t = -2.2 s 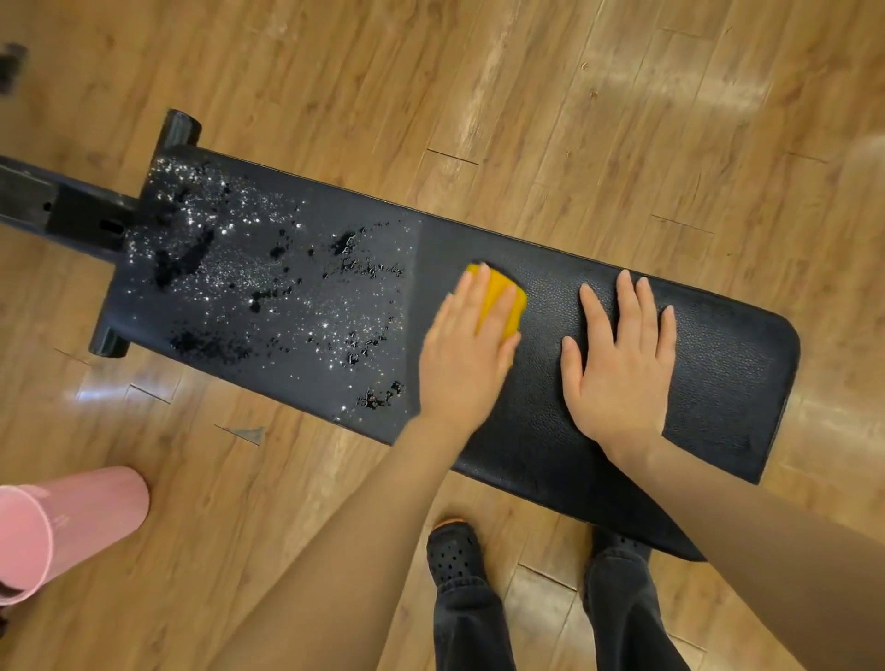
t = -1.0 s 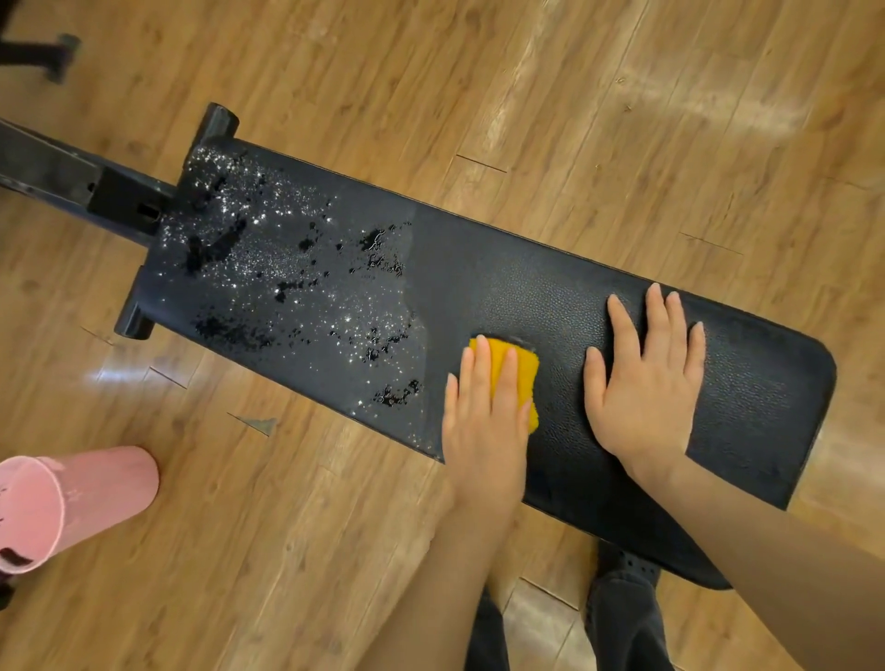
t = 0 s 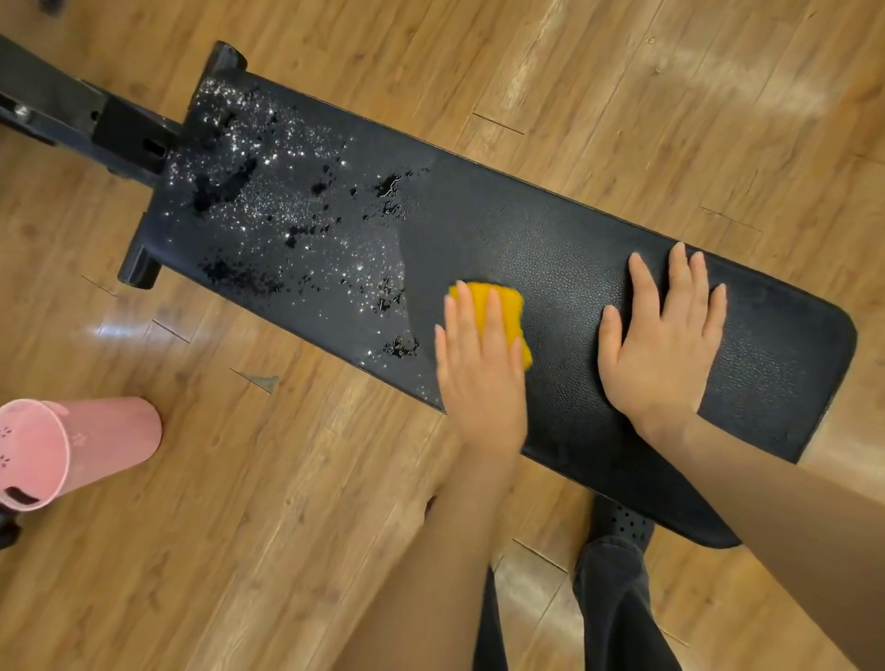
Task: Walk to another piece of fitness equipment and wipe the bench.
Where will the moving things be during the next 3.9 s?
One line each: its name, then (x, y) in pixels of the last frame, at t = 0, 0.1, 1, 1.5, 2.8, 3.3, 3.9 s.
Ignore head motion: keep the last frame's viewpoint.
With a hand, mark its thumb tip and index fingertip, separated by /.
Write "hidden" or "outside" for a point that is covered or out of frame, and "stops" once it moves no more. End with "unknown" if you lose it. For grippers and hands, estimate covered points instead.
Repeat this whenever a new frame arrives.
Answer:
yellow sponge: (491, 327) (513, 372) (402, 321) (445, 373) (318, 283) (356, 280) (368, 269)
left hand: (508, 340)/(481, 299) (534, 393)/(514, 346) (413, 325)/(386, 293) (457, 374)/(426, 338) (331, 292)/(297, 262) (371, 288)/(333, 258) (390, 272)/(341, 246)
right hand: (617, 302)/(648, 256) (619, 303)/(649, 256) (617, 303)/(649, 255) (620, 302)/(648, 255) (493, 278)/(507, 227) stops

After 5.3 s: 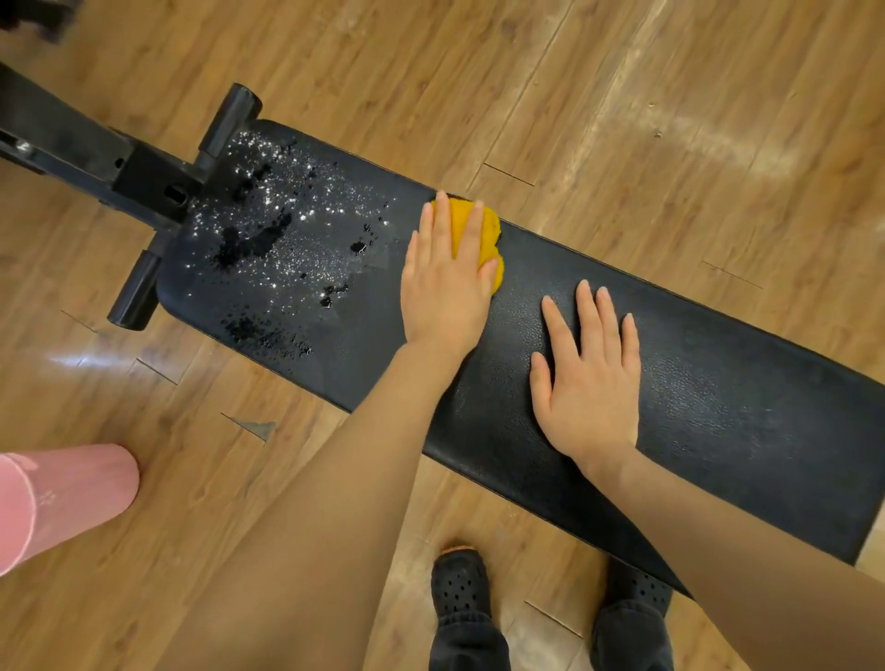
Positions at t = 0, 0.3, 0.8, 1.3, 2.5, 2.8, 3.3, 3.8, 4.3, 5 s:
yellow sponge: (466, 246) (456, 363) (420, 319) (405, 239) (379, 246) (395, 387) (393, 342) (335, 344) (251, 318) (250, 318)
left hand: (486, 263)/(468, 210) (475, 386)/(459, 330) (440, 337)/(416, 289) (428, 256)/(403, 207) (403, 262)/(376, 215) (418, 411)/(388, 352) (415, 354)/(379, 310) (358, 347)/(315, 323) (265, 310)/(215, 312) (267, 312)/(216, 306)
right hand: (544, 350)/(558, 298) (543, 351)/(557, 299) (543, 348)/(557, 300) (481, 267)/(492, 212) (455, 258)/(457, 212) (453, 259)/(457, 211) (454, 267)/(454, 223) (428, 330)/(450, 270) stops

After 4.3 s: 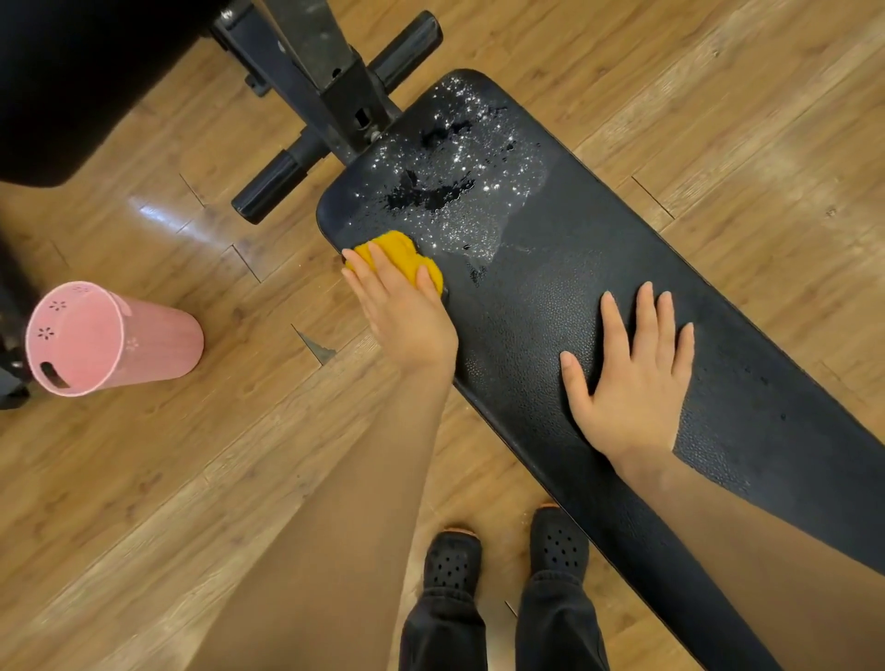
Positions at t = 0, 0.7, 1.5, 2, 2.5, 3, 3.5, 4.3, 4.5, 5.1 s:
yellow sponge: (398, 268) (400, 269) (430, 324) (380, 228) (393, 200) (472, 224) (500, 252) (527, 219) (436, 317) (491, 266)
left hand: (416, 266)/(367, 249) (419, 270)/(372, 245) (461, 321)/(408, 288) (399, 229)/(353, 197) (410, 198)/(372, 165) (483, 241)/(478, 182) (502, 277)/(518, 220) (527, 244)/(542, 189) (430, 345)/(455, 288) (499, 288)/(496, 226)
right hand: (573, 346)/(617, 296) (573, 346)/(617, 296) (560, 278)/(601, 233) (560, 278)/(601, 234) (559, 278)/(601, 234) (559, 277)/(602, 234) (560, 275)/(603, 232) (569, 277)/(616, 239) stops

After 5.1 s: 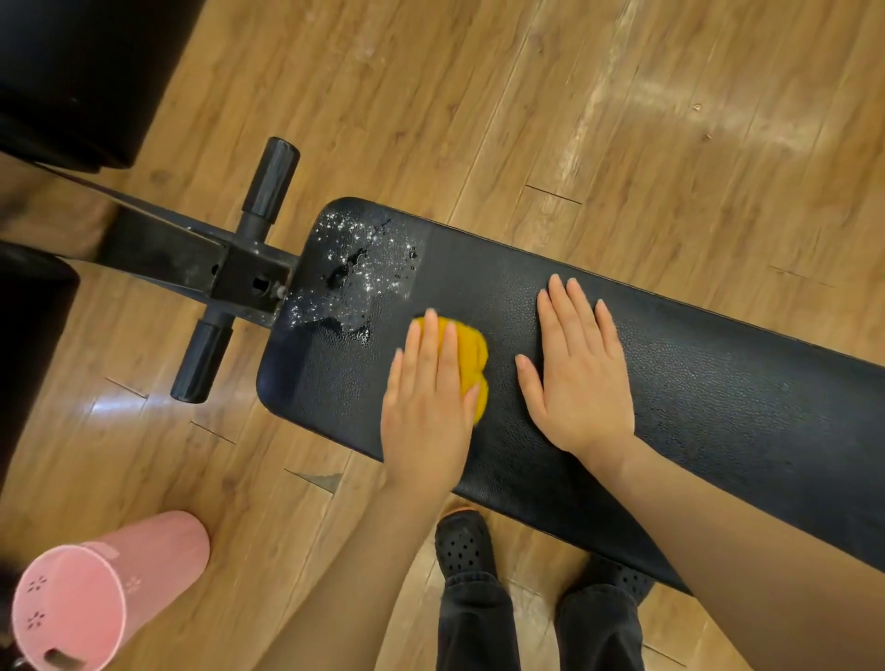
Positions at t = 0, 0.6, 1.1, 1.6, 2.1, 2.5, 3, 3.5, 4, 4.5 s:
yellow sponge: (449, 368) (440, 362) (412, 321) (365, 283) (327, 313) (312, 326) (319, 351) (334, 361) (375, 250) (404, 398)
left hand: (467, 385)/(436, 328) (459, 372)/(418, 324) (432, 333)/(391, 283) (383, 288)/(336, 249) (346, 318)/(308, 268) (328, 326)/(293, 282) (347, 360)/(313, 315) (358, 378)/(325, 322) (393, 259)/(381, 218) (417, 398)/(411, 348)
right hand: (525, 349)/(550, 292) (528, 335)/(550, 286) (488, 307)/(502, 260) (459, 325)/(487, 263) (459, 325)/(489, 263) (459, 326)/(488, 263) (459, 326)/(490, 264) (459, 324)/(489, 263) (461, 326)/(491, 266) (571, 448)/(577, 397)

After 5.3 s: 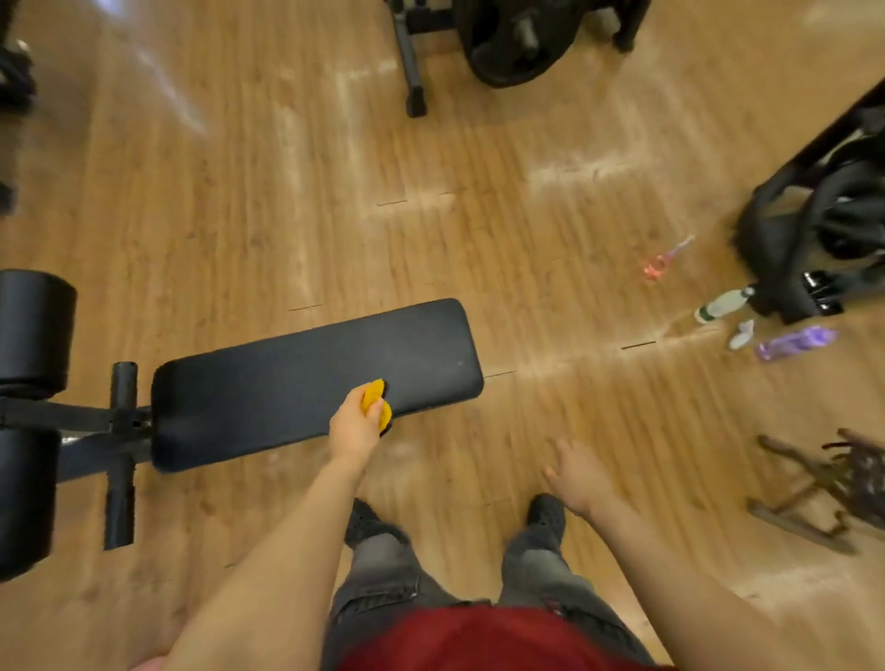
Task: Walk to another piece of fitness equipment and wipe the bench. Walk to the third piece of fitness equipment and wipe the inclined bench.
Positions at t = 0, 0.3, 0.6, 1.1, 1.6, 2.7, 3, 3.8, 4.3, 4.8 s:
yellow sponge: (372, 405) (485, 429) (536, 419) (538, 233) (463, 139) outside outside outside stops
left hand: (376, 399)/(371, 385) (491, 425)/(481, 415) (542, 414)/(532, 401) (540, 226)/(534, 234) (464, 130)/(459, 141) outside outside outside outside outside
right hand: (542, 462)/(550, 441) (677, 510)/(675, 501) (692, 502)/(686, 501) (683, 265)/(677, 271) (575, 100)/(574, 110) outside outside outside outside outside

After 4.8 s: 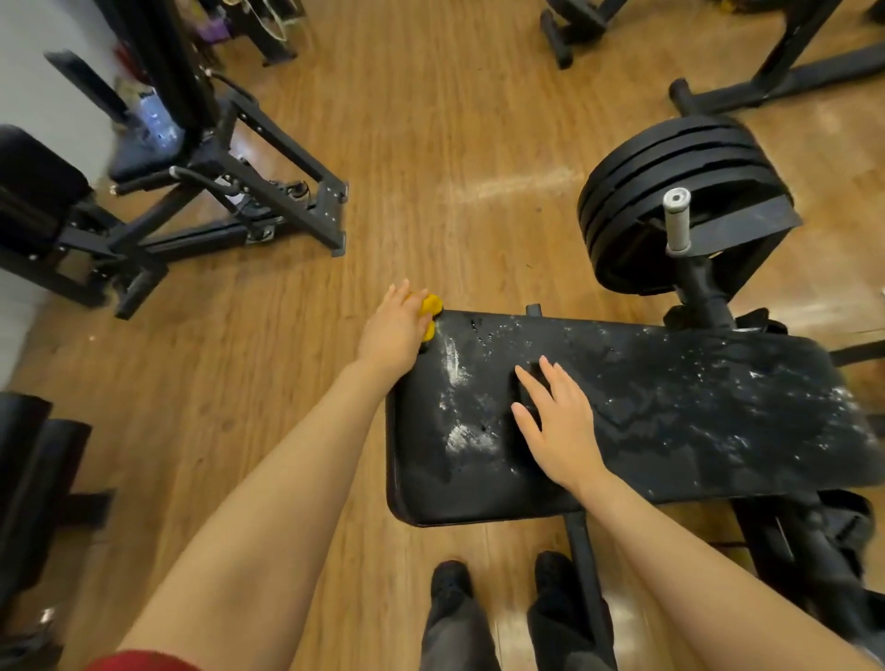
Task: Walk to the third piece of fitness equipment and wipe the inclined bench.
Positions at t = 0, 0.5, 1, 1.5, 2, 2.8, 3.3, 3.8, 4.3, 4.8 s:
yellow sponge: (425, 317) (453, 325) (441, 356) (435, 385) (435, 375) (459, 438) (469, 412) (470, 427) (475, 387) (476, 400)
left hand: (426, 312)/(421, 285) (457, 324)/(459, 298) (434, 380)/(450, 347) (435, 411)/(446, 380) (446, 398)/(444, 356) (454, 465)/(459, 418) (478, 425)/(472, 376) (413, 434)/(406, 402) (408, 390)/(408, 355) (407, 387)/(408, 353)
right hand: (520, 401)/(521, 366) (533, 393)/(537, 362) (532, 394)/(537, 362) (532, 395)/(538, 361) (532, 396)/(537, 361) (531, 395)/(538, 362) (541, 390)/(544, 362) (469, 463)/(470, 425) (460, 400)/(471, 351) (466, 413)/(461, 368)

